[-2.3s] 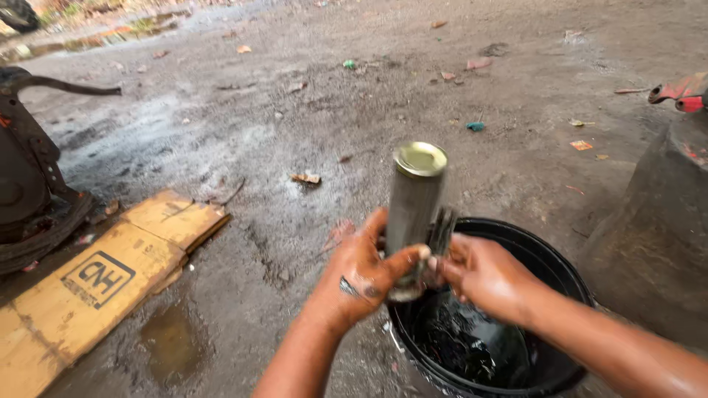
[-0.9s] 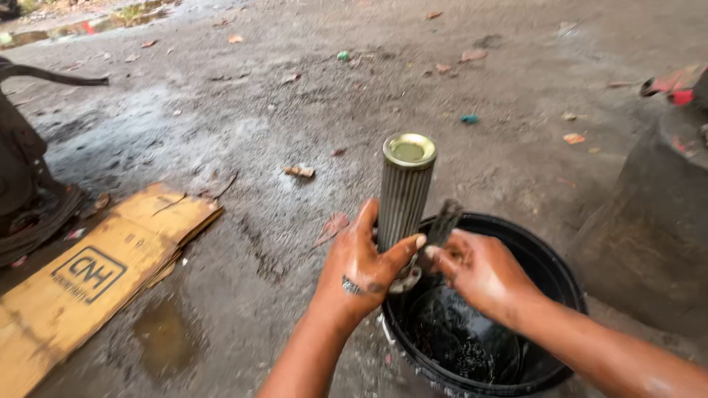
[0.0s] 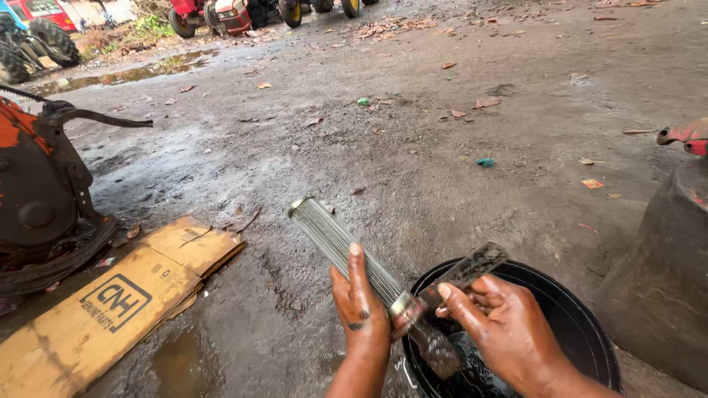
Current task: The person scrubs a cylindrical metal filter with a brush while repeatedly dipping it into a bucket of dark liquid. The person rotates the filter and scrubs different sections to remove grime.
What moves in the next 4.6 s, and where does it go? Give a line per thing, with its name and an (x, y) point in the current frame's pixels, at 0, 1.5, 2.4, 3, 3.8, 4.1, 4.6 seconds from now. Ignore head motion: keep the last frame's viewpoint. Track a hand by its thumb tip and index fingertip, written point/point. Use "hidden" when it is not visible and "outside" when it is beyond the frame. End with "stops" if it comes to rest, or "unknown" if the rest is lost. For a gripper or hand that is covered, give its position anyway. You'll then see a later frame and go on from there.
cylindrical pleated metal filter: (371, 279) (364, 282) (400, 251) (408, 258) (356, 273) (362, 271) (359, 277)
flat metal scraper blade: (459, 276) (471, 301) (441, 292) (453, 272) (470, 267) (456, 260) (453, 277)
left hand: (351, 247)/(352, 250) (364, 247)/(344, 265) (425, 271)/(411, 281) (432, 276)/(404, 274) (341, 248)/(373, 257) (327, 246)/(370, 259) (329, 248)/(366, 263)
right hand: (444, 295)/(443, 303) (454, 309)/(447, 322) (432, 314)/(438, 316) (437, 292)/(443, 305) (456, 287)/(460, 295) (430, 283)/(432, 294) (427, 296)/(435, 307)

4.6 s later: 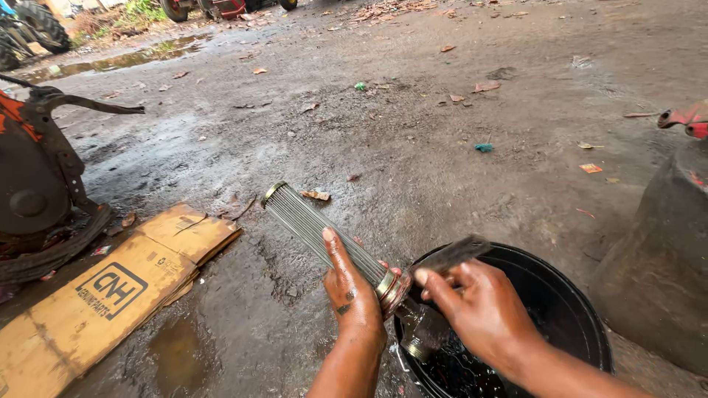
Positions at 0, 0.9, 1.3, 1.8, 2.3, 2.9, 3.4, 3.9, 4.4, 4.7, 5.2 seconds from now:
cylindrical pleated metal filter: (354, 261) (326, 254) (323, 252) (331, 254) (342, 256) (350, 258) (362, 262) (365, 258) (364, 254) (362, 256) (358, 249)
flat metal scraper blade: (448, 260) (421, 265) (417, 268) (422, 278) (436, 257) (449, 267) (450, 261) (454, 263) (472, 258) (476, 264) (466, 278)
left hand: (323, 231)/(362, 247) (337, 236)/(345, 245) (330, 238)/(335, 250) (334, 237)/(338, 252) (342, 236)/(334, 260) (345, 237)/(340, 253) (349, 234)/(352, 246) (353, 231)/(356, 246) (348, 225)/(367, 242) (332, 224)/(361, 242) (331, 225)/(351, 237)
right hand: (422, 279)/(430, 291) (405, 291)/(417, 293) (403, 296)/(408, 291) (411, 301)/(412, 290) (411, 292)/(417, 292) (425, 287)/(433, 290) (425, 280)/(436, 289) (432, 282)/(437, 291) (447, 277)/(449, 290) (452, 291)/(458, 304) (442, 303)/(455, 304)

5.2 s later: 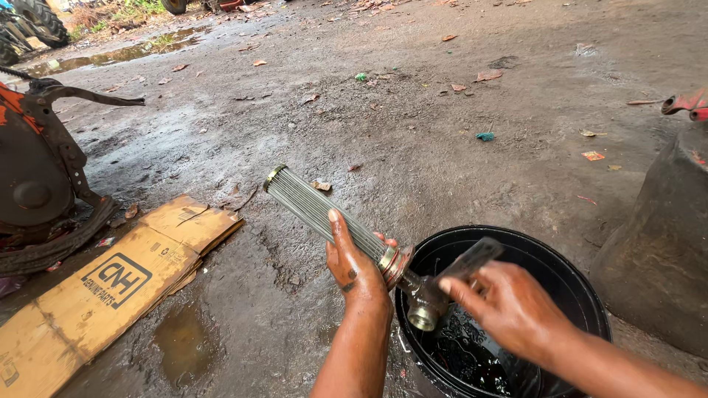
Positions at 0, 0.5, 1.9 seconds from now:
cylindrical pleated metal filter: (356, 239) (355, 241) (419, 262)
flat metal scraper blade: (465, 266) (456, 283) (454, 264)
left hand: (329, 215)/(349, 227) (331, 216)/(355, 235) (401, 220)/(427, 246)

